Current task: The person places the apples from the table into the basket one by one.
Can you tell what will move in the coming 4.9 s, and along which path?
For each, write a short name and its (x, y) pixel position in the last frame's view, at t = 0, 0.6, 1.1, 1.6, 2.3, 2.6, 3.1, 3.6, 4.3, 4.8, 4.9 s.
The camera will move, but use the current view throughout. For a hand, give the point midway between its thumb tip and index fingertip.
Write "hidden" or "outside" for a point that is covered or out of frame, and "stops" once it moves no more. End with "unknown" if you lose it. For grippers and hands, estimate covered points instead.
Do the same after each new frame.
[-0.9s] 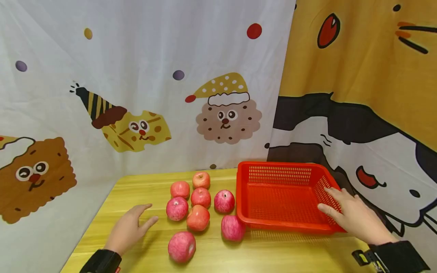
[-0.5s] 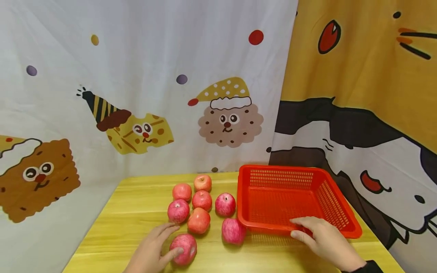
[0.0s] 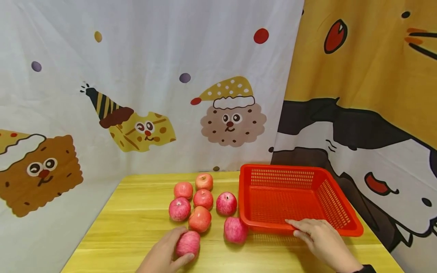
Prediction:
pale pink striped apple: (188, 245) (193, 247) (194, 248) (190, 245) (192, 240) (194, 237) (203, 224) (246, 207) (275, 210) (278, 218) (278, 218)
left hand: (192, 243) (199, 246) (200, 246) (196, 244) (197, 240) (198, 237) (206, 225) (246, 206) (275, 209) (273, 208) (271, 205)

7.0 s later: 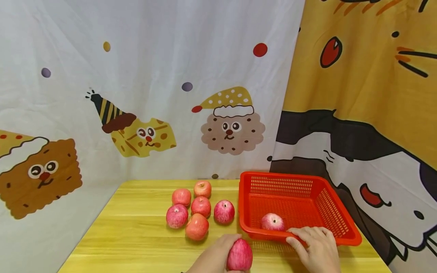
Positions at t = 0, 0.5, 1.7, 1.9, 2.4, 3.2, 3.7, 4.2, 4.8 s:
deep pink striped apple: (239, 256) (258, 214) (278, 196) stops
orange-red apple: (197, 227) (197, 227) (197, 227) (197, 227) (197, 227) (197, 227) (198, 235) stops
left hand: (248, 256) (265, 212) (270, 218) (270, 217) (269, 211) (208, 228) (205, 238) stops

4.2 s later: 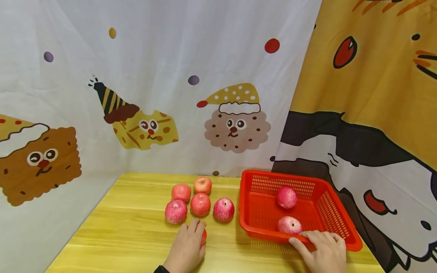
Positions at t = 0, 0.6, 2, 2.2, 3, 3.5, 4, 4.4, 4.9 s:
orange-red apple: (201, 236) (200, 236) (275, 206) (276, 211) (270, 222) stops
dark red speckled apple: (223, 210) (223, 210) (223, 210) (223, 210) (223, 210) (223, 210) (231, 210) (233, 215) (233, 216)
left hand: (205, 237) (205, 237) (285, 205) (284, 212) (275, 211) (227, 200) (235, 208) (238, 216) (238, 217)

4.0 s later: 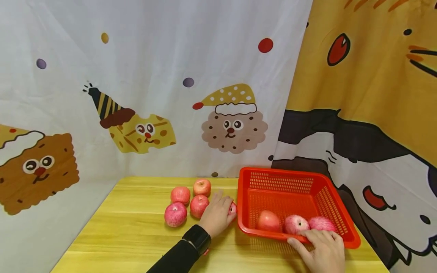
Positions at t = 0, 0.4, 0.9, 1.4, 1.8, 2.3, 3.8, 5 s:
dark red speckled apple: (230, 211) (232, 216) (233, 217) (232, 217) (232, 217) (233, 217) (230, 195) (260, 202)
left hand: (234, 209) (238, 217) (238, 218) (238, 217) (237, 217) (237, 216) (237, 193) (271, 210)
right hand: (296, 241) (296, 241) (296, 240) (296, 241) (297, 241) (307, 242) stops

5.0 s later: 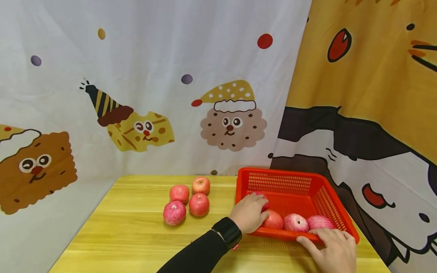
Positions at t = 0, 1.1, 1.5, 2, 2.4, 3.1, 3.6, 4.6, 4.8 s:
coral red apple: (199, 204) (199, 204) (199, 204) (199, 204) (199, 204) (199, 204) (202, 208) (208, 217) (209, 219)
left hand: (270, 208) (270, 211) (270, 212) (261, 207) (260, 214) (261, 211) (220, 206) (214, 216) (215, 219)

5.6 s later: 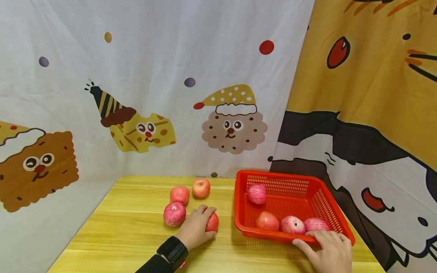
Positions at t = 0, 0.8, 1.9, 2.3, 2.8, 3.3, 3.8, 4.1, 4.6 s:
coral red apple: (210, 222) (229, 208) (257, 213) (260, 206) (263, 201) stops
pink speckled apple: (174, 214) (174, 214) (174, 214) (174, 214) (174, 214) (171, 212) (168, 212) (171, 219) (179, 226)
left hand: (217, 223) (236, 207) (263, 211) (259, 213) (200, 219) (181, 218) (171, 211) (177, 217) (188, 224)

